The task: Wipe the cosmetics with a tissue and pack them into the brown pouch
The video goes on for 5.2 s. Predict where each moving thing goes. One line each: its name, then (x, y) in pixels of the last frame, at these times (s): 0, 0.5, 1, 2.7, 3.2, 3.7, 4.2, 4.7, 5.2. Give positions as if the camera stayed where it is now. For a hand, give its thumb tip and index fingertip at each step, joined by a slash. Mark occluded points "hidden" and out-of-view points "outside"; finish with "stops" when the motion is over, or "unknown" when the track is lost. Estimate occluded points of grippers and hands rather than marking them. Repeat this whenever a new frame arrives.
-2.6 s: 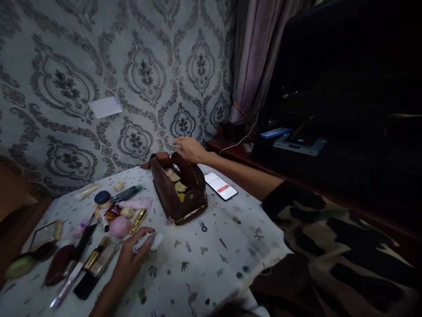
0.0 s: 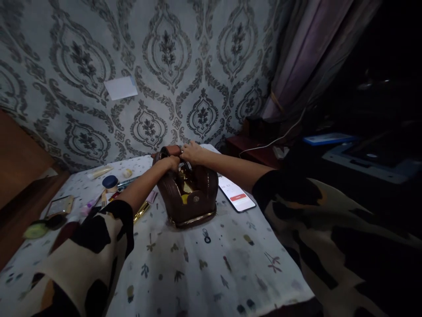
white tissue: hidden hidden (178, 164) (183, 150) (133, 166) (59, 205) (36, 204) (62, 215) (98, 231)
square gold compact with glittery lid: (60, 206) (60, 206) (60, 206) (60, 206) (60, 206) (60, 206) (60, 206) (84, 214) (116, 223)
left hand: (177, 174)/(177, 168) (180, 172)/(174, 167) (179, 173)/(175, 170) (182, 156)/(183, 152) (127, 157)/(131, 158) (58, 193)/(57, 195) (45, 201)/(38, 206) unknown
right hand: (186, 159)/(185, 160) (187, 160)/(186, 161) (190, 171)/(184, 161) (187, 154)/(188, 153) (165, 226)/(154, 226) (145, 269)/(135, 275) (137, 262)/(130, 267) (141, 263)/(130, 266) (134, 253)/(130, 237)

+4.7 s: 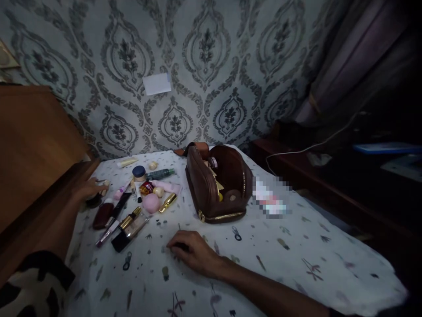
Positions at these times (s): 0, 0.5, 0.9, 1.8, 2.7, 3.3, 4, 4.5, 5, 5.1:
white tissue: (104, 196) (138, 214) (172, 232) (197, 229) (158, 201) (187, 230) (177, 213) (162, 215) (171, 225) (171, 226)
square gold compact with glittery lid: (117, 198) (149, 211) (182, 225) hidden (179, 225) (191, 225) (189, 212) (181, 227) (184, 216) (184, 216)
right hand: (175, 249)/(166, 250) (179, 238)/(168, 223) (186, 222)/(169, 226) (190, 221)/(177, 231) (189, 213)/(174, 233) (191, 217)/(178, 216) (196, 207)/(181, 215) (188, 217)/(176, 221) (191, 214)/(189, 214) (190, 215)/(188, 215)

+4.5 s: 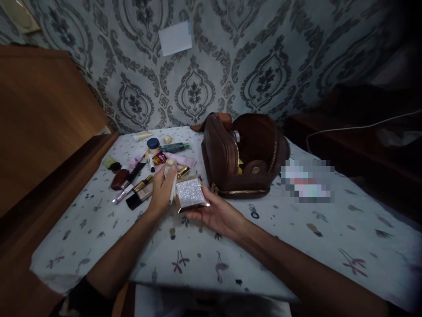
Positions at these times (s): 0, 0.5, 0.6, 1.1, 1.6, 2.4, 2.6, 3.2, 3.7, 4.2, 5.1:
white tissue: (171, 180) (181, 190) (180, 190) (180, 193) (175, 204) (179, 190) (199, 190) (202, 193) (185, 187) (175, 178) (170, 178)
square gold compact with glittery lid: (191, 194) (196, 185) (195, 185) (193, 196) (187, 214) (189, 197) (194, 196) (213, 190) (201, 186) (191, 187) (185, 192)
left hand: (176, 165)/(179, 173) (186, 172)/(189, 164) (187, 173)/(190, 165) (188, 171)/(196, 180) (198, 183)/(196, 181) (179, 167)/(194, 170) (202, 189)/(210, 178) (207, 202)/(209, 171) (186, 172)/(194, 167) (178, 168)/(184, 166) (176, 169)/(181, 168)
right hand: (200, 184)/(186, 188) (203, 183)/(201, 183) (202, 184)/(200, 184) (189, 206)/(186, 192) (184, 234)/(179, 192) (188, 205)/(188, 188) (193, 199)/(193, 189) (212, 185)/(198, 186) (212, 179)/(200, 177) (203, 181)/(197, 184) (190, 207)/(195, 178)

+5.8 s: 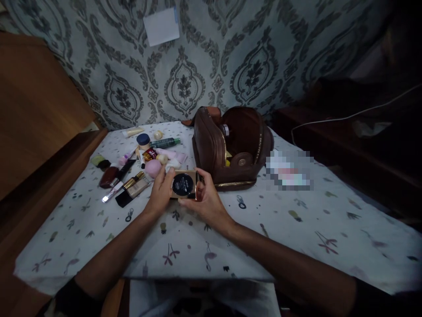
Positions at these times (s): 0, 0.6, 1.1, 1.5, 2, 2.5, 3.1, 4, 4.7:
white tissue: (171, 166) (163, 166) (168, 168) (171, 167) (197, 179) (198, 182) (186, 172) (161, 167) (168, 177)
square gold compact with glittery lid: (183, 184) (182, 181) (181, 188) (185, 182) hidden hidden (193, 177) (181, 182) (240, 116)
left hand: (173, 167)/(176, 168) (169, 162)/(173, 166) (165, 165)/(169, 177) (170, 169)/(177, 166) (191, 191)/(202, 174) (188, 191)/(202, 174) (179, 175)/(185, 165) (165, 167)/(168, 161) (176, 171)/(177, 181)
right hand: (178, 200)/(193, 170) (181, 196)/(195, 171) (186, 190)/(188, 182) (188, 184)/(188, 183) (192, 184)/(198, 179) (197, 180)/(191, 180) (196, 177)/(192, 174) (188, 189)/(192, 186) (241, 122)/(237, 113)

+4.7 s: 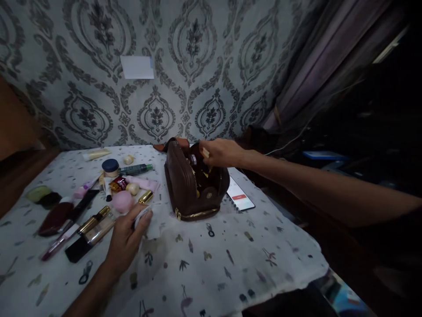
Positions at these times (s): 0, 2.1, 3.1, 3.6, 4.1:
white tissue: (142, 218) (163, 233) stops
left hand: (151, 212)/(152, 220) (168, 227)/(167, 231) stops

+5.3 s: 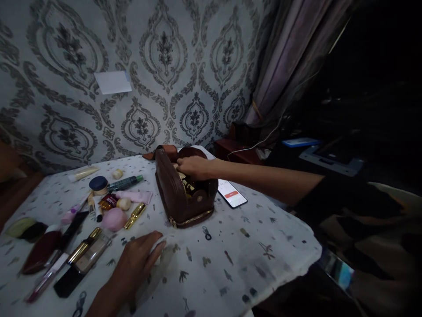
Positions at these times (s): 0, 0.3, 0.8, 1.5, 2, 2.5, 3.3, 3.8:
white tissue: (158, 250) (158, 250) (159, 243) (148, 238) (147, 233) (149, 232) (146, 234) (73, 265)
left hand: (163, 243)/(164, 242) (163, 242)/(164, 242) (163, 243)/(162, 245) (153, 235)/(154, 236) (146, 234)/(148, 238) (146, 235)/(149, 235) (147, 234)/(146, 234) (75, 264)/(77, 258)
right hand: (190, 179)/(180, 173) (188, 187)/(182, 183) (190, 185)/(185, 184) (143, 232)/(165, 241) (147, 232)/(161, 246) (146, 234)/(158, 247) (142, 239)/(152, 251) (143, 243)/(152, 255)

